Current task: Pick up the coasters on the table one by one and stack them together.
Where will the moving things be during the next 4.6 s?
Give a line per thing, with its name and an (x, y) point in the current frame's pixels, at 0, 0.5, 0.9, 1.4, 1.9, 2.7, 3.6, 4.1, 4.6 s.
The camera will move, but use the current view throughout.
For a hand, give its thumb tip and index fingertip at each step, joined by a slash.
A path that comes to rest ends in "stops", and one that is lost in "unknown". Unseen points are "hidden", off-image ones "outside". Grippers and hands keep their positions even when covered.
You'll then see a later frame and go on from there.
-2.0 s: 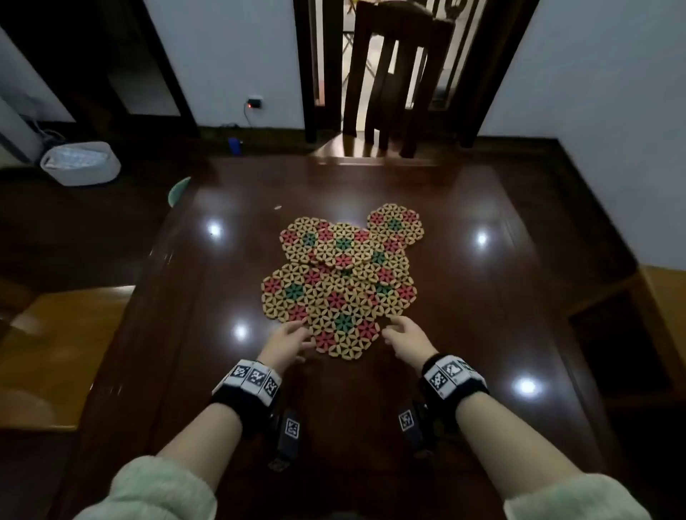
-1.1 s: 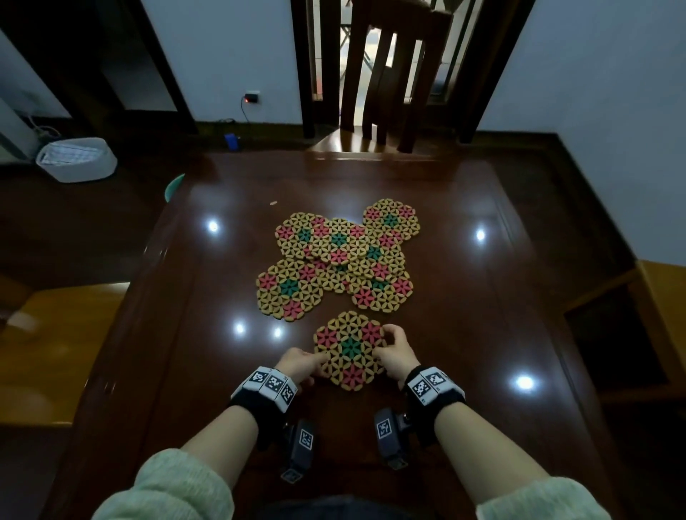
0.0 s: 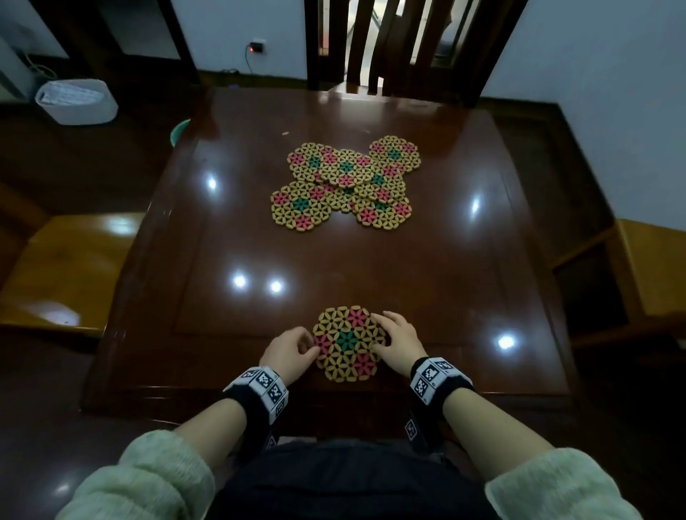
round woven bamboo coaster: (300, 205) (300, 205) (300, 205) (300, 205) (301, 203) (323, 256) (347, 286) (350, 330) (347, 335)
left hand: (321, 345)/(314, 344) (327, 350)/(327, 312) (327, 348)/(329, 310) (310, 306)/(302, 286) (303, 242)/(298, 220) (313, 289)/(317, 267) (316, 284)/(314, 288) (318, 329)/(314, 327) (314, 330)/(307, 328)
right hand: (374, 343)/(372, 312) (367, 357)/(373, 312) (365, 357)/(374, 313) (371, 316)/(384, 295) (363, 258)/(369, 247) (344, 251)/(358, 254) (374, 288)/(375, 279) (382, 321)/(380, 322) (383, 331)/(384, 328)

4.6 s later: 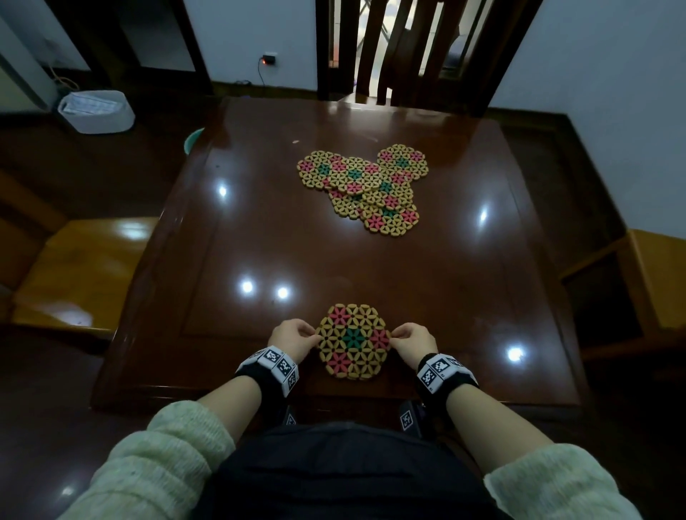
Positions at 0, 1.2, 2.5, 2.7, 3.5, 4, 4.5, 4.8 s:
round woven bamboo coaster: (389, 213) (389, 213) (389, 213) (389, 213) (389, 213) (387, 217) (374, 243) (373, 242)
left hand: (321, 334)/(314, 331) (319, 340)/(315, 336) (320, 335)/(316, 331) (320, 329)/(315, 325) (312, 262)/(319, 264) (340, 244)/(346, 244) (353, 237)/(347, 241) (353, 240)/(348, 237)
right hand: (390, 336)/(391, 333) (381, 347)/(386, 336) (386, 343)/(387, 331) (385, 337)/(388, 325) (390, 264)/(394, 257) (375, 246)/(377, 229) (368, 259)/(357, 248) (378, 254)/(375, 246)

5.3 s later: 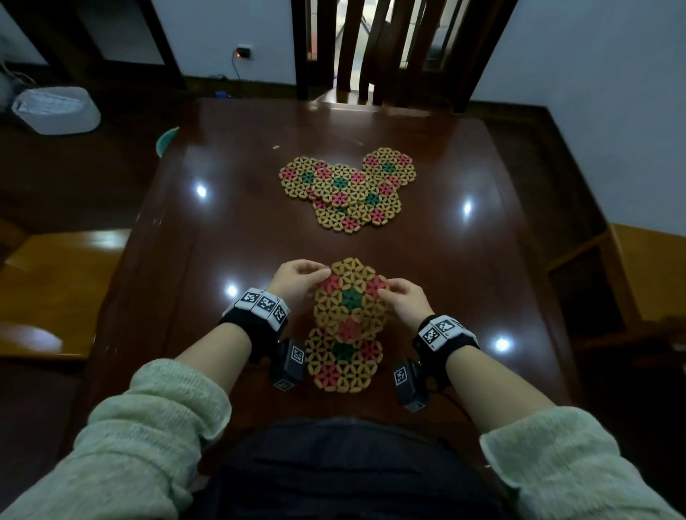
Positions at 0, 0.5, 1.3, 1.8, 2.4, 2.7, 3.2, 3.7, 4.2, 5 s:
round woven bamboo coaster: (350, 299) (352, 333) (344, 351) stops
left hand: (329, 272)/(330, 272) (319, 338)/(313, 309) (309, 348)/(308, 336) (301, 340)/(298, 331) (308, 340)/(305, 345) (306, 337)/(305, 346) (309, 341)/(307, 347) (309, 344)/(307, 348) stops
right hand: (378, 289)/(377, 286) (383, 330)/(381, 322) (376, 343)/(379, 345) (378, 344)/(380, 349) (380, 349)/(379, 344) (377, 351)/(378, 346) (379, 350)/(379, 346) (378, 349)/(378, 345) stops

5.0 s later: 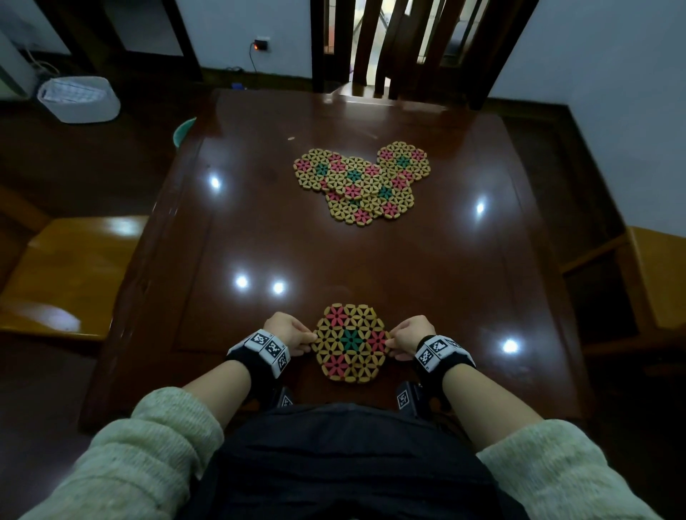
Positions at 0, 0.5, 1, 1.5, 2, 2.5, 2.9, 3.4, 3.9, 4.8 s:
round woven bamboo coaster: (386, 194) (386, 194) (386, 194) (386, 194) (385, 190) (370, 229) (374, 244) (366, 240) (362, 298) (351, 342)
left hand: (316, 338)/(313, 336) (316, 336)/(312, 336) (316, 337)/(312, 336) (324, 277)/(326, 281) (331, 248)/(336, 243) (345, 238)/(340, 242) (352, 247)/(344, 254) (346, 244)/(343, 247) (334, 293)/(331, 295) (321, 335)/(313, 339)
right hand: (391, 338)/(387, 337) (391, 338)/(387, 336) (389, 341)/(387, 338) (390, 284)/(391, 282) (377, 228)/(385, 207) (359, 250)/(353, 240) (390, 253)/(409, 236) (390, 252)/(394, 228) (389, 288)/(393, 285) (388, 340)/(386, 320)

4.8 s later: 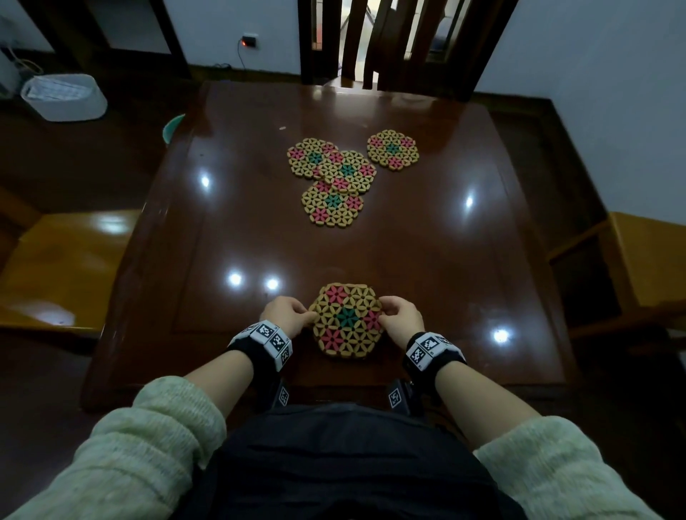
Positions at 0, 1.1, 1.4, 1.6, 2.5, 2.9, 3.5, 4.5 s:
round woven bamboo coaster: (332, 202) (332, 202) (332, 202) (332, 202) (332, 202) (332, 202) (332, 202) (333, 218)
left hand: (318, 312)/(310, 317) (317, 321)/(310, 307) (318, 318)/(311, 306) (318, 314)/(313, 307) (316, 309)/(313, 310) (315, 309)/(313, 310) (310, 286)/(304, 291) (309, 225)/(299, 224)
right hand: (382, 315)/(379, 298) (377, 316)/(375, 296) (375, 315)/(373, 295) (375, 315)/(374, 295) (372, 312)/(375, 299) (371, 311)/(375, 298) (377, 286)/(385, 293) (338, 241)/(333, 242)

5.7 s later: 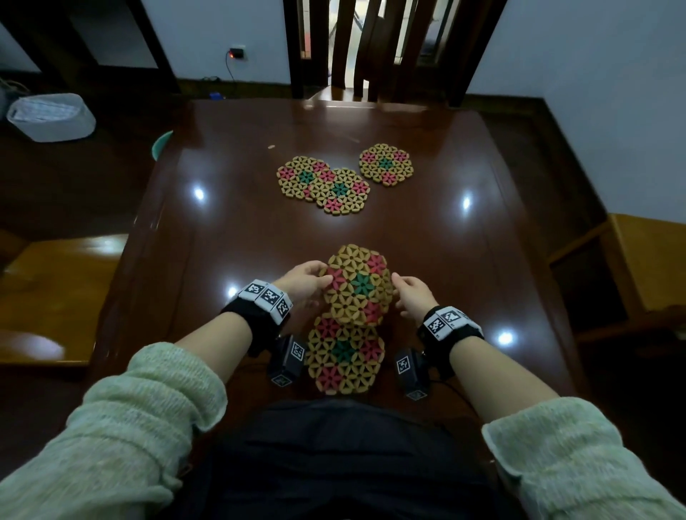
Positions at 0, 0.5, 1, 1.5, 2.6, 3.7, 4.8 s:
round woven bamboo coaster: (359, 285) (346, 325) (344, 351) stops
left hand: (331, 277)/(337, 278) (313, 311)/(313, 314) (307, 347)/(304, 341) (305, 350)/(301, 344) (308, 346)/(306, 341) (293, 307)/(298, 305) (343, 224)/(347, 210)
right hand: (395, 271)/(391, 280) (378, 323)/(382, 311) (375, 346)/(382, 329) (377, 345)/(381, 332) (376, 345)/(378, 340) (385, 316)/(389, 307) (369, 222)/(379, 218)

